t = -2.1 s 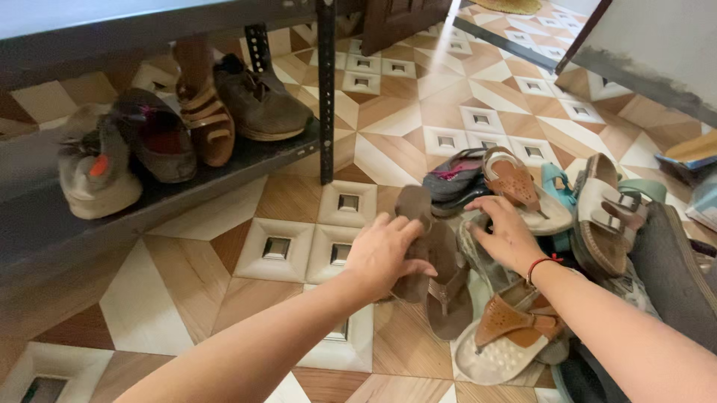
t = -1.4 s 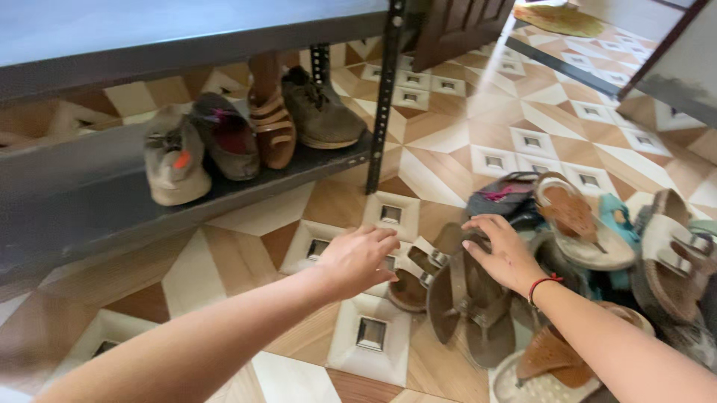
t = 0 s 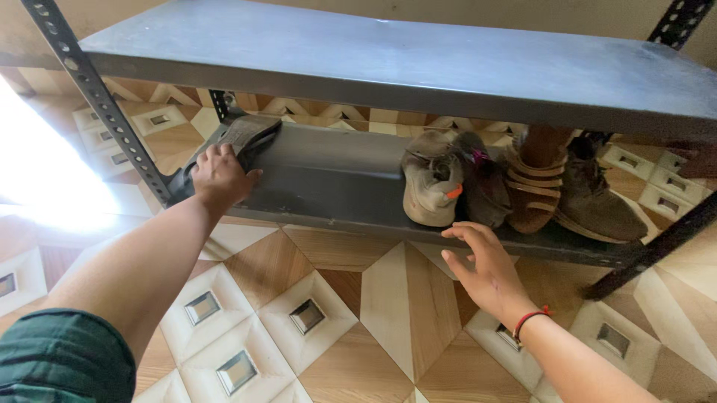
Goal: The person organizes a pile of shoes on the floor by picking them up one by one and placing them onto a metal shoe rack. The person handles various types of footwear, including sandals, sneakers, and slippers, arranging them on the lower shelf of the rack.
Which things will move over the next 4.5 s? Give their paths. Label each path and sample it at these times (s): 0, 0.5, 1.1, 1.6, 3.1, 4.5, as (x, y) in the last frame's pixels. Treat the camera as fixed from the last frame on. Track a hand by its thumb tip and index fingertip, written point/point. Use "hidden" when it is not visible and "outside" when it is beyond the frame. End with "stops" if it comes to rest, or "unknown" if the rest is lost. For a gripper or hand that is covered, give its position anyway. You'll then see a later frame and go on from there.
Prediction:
dark grey thin-strap flip-flop: (241, 140) (244, 137) (256, 138) (320, 175) stops
dark flip-flop with grey sole: (183, 182) (183, 182) (183, 182) (242, 163) (387, 222) outside
left hand: (260, 173)/(227, 148) (247, 170)/(210, 152) (235, 136)/(239, 139) (256, 178)/(227, 156) (391, 182)/(372, 193) outside
right hand: (445, 255)/(445, 235) (442, 257)/(441, 241) (446, 267)/(447, 251) (456, 273)/(455, 254) (574, 282)/(577, 260) outside

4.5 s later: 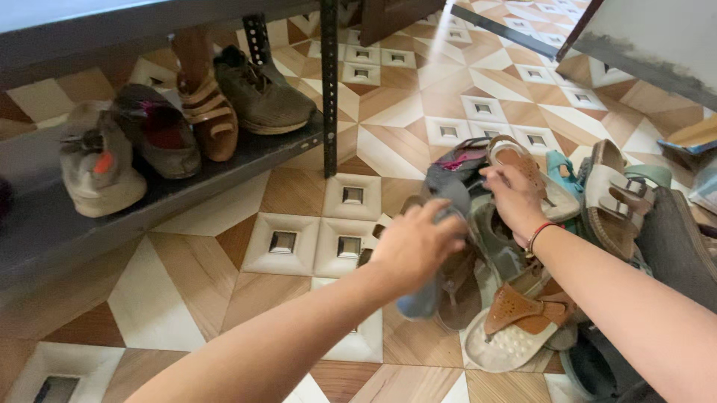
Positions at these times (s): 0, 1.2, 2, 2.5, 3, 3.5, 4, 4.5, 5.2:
dark grey thin-strap flip-flop: outside outside outside outside outside outside (21, 203) (130, 201) (298, 183)
dark flip-flop with grey sole: (435, 249) (473, 293) stops
left hand: (458, 246)/(459, 228) (138, 205)/(147, 198) outside outside outside outside (39, 270)/outside (123, 267)/(81, 223) (283, 240)/(253, 199)
right hand: (490, 173)/(482, 173) (367, 193)/(367, 185) (166, 199)/(165, 189) (161, 211)/(165, 202) (186, 203)/(187, 195) (226, 196)/(226, 185) (288, 192)/(287, 181) (347, 196)/(344, 183) (411, 203)/(408, 190)

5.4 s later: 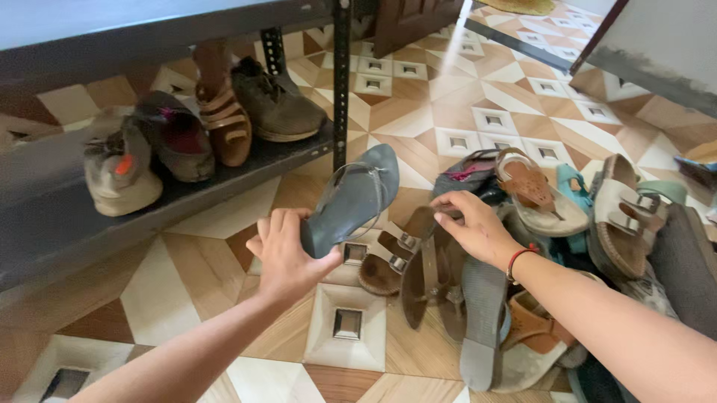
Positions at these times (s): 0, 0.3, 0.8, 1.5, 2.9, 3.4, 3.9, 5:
grey sneaker with orange heel tab: (119, 165) (119, 165) (119, 165) (119, 165) (119, 165) (106, 151) (102, 155) outside
dark grey thin-strap flip-flop: (351, 200) (397, 206) (445, 234) (450, 270) hidden hidden hidden hidden
left hand: (335, 254)/(308, 215) (382, 256)/(353, 221) (434, 281)/(400, 246) (430, 298)/(418, 266) (150, 186)/(133, 148) (144, 197)/(102, 156) (111, 172)/(88, 158) outside
right hand: (439, 217)/(436, 207) (458, 224)/(457, 212) (496, 247)/(501, 232) (480, 256)/(489, 245) (284, 196)/(285, 179) (239, 210)/(228, 184) (240, 213)/(238, 187) (231, 204)/(226, 178)

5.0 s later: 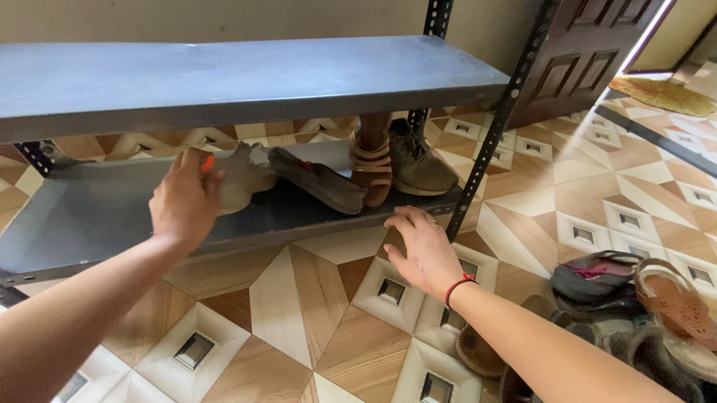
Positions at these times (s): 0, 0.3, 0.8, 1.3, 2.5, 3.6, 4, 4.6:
grey sneaker with orange heel tab: (233, 179) (192, 177) (210, 186) (344, 233) (698, 372) (633, 375) stops
dark flat shoe with pink laces: (318, 181) (318, 181) (318, 181) (318, 181) (318, 181) (318, 181) (318, 181) (296, 183)
left hand: (220, 169)/(206, 161) (166, 162)/(142, 153) (176, 184)/(166, 164) (313, 230)/(315, 204) outside (486, 277)/(485, 251) (378, 220)/(378, 181) (331, 226)/(325, 201)
right hand: (389, 248)/(391, 225) (379, 248)/(380, 222) (368, 240)/(368, 211) (466, 259)/(468, 229) outside (606, 301)/(594, 277) (496, 268)/(484, 248) (351, 243)/(349, 205)

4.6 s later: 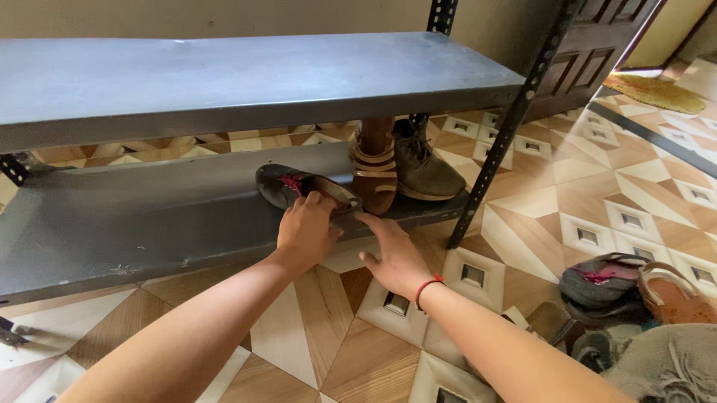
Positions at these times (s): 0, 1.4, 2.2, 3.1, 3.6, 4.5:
dark flat shoe with pink laces: (300, 187) (375, 242) (602, 335) outside outside outside
left hand: (338, 235)/(332, 206) (389, 277)/(406, 255) (512, 317)/(541, 295) (626, 371)/(637, 338) (568, 335)/(576, 309) (394, 222)/(388, 159)
right hand: (363, 255)/(361, 213) (424, 285)/(429, 256) (664, 391)/(672, 364) outside outside (466, 239)/(476, 220)

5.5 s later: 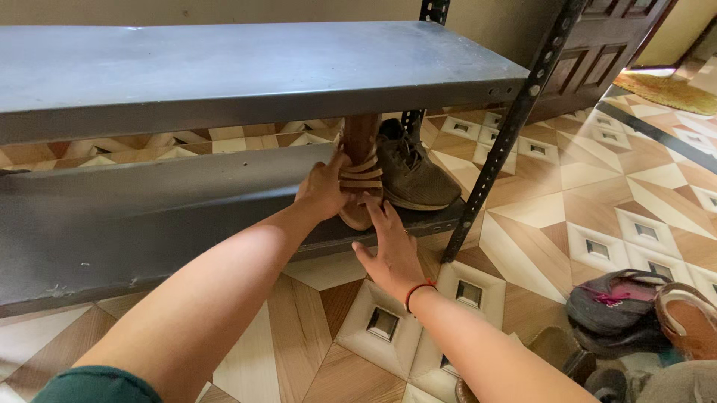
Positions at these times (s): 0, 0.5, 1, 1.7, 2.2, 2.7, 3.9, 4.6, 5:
brown strappy sandal: (360, 174) (351, 185) (356, 212) (478, 299) (686, 357) (668, 384) (699, 374) (699, 374) hidden
left hand: (353, 196)/(346, 159) (345, 195)/(337, 176) (348, 219)/(344, 198) (455, 294)/(456, 264) (630, 342)/(631, 311) (573, 395)/(613, 362) (385, 248)/(400, 229) (355, 206)/(363, 148) (379, 214)/(388, 156)
right hand: (355, 245)/(368, 196) (355, 251)/(365, 198) (353, 290)/(376, 199) (456, 360)/(485, 271) outside/(693, 329) outside/(681, 400) (493, 322)/(505, 291) (417, 219)/(442, 170) (413, 228)/(444, 172)

